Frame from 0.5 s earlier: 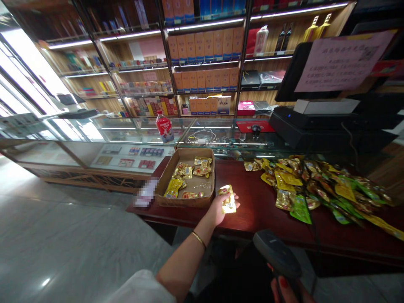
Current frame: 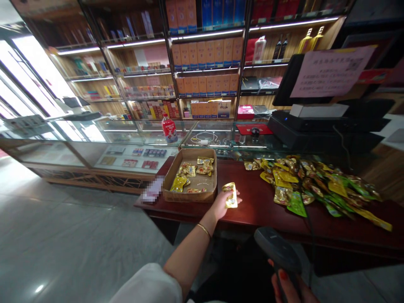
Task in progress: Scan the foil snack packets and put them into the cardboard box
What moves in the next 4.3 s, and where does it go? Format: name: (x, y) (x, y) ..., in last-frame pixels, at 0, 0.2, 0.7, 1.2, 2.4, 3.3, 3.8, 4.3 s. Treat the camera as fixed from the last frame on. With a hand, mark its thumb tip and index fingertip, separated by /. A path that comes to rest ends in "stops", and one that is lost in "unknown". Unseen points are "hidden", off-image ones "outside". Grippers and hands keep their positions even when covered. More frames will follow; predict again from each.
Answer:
black handheld barcode scanner: hidden hidden (281, 258) (278, 251) (261, 236) (266, 237) (264, 228) (263, 227)
gold foil snack packet: (230, 195) (232, 196) (231, 197) (232, 195) (234, 196) (238, 195) stops
left hand: (234, 190)/(236, 190) (235, 191)/(237, 192) (236, 191)/(237, 192) (235, 190)/(238, 191) (240, 195)/(237, 189) (241, 196)/(243, 192) (245, 208)/(239, 183) (243, 209)/(241, 184)

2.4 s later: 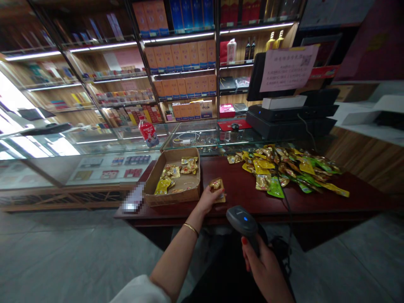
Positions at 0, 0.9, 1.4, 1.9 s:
black handheld barcode scanner: (244, 223) (248, 223) (246, 215) (246, 215)
left hand: (223, 188)/(221, 183) (224, 190)/(227, 186) (229, 200)/(222, 177) (227, 201)/(224, 178)
right hand: (243, 239)/(240, 237) (247, 236)/(245, 249) (240, 231)/(244, 233) (241, 227)/(241, 226)

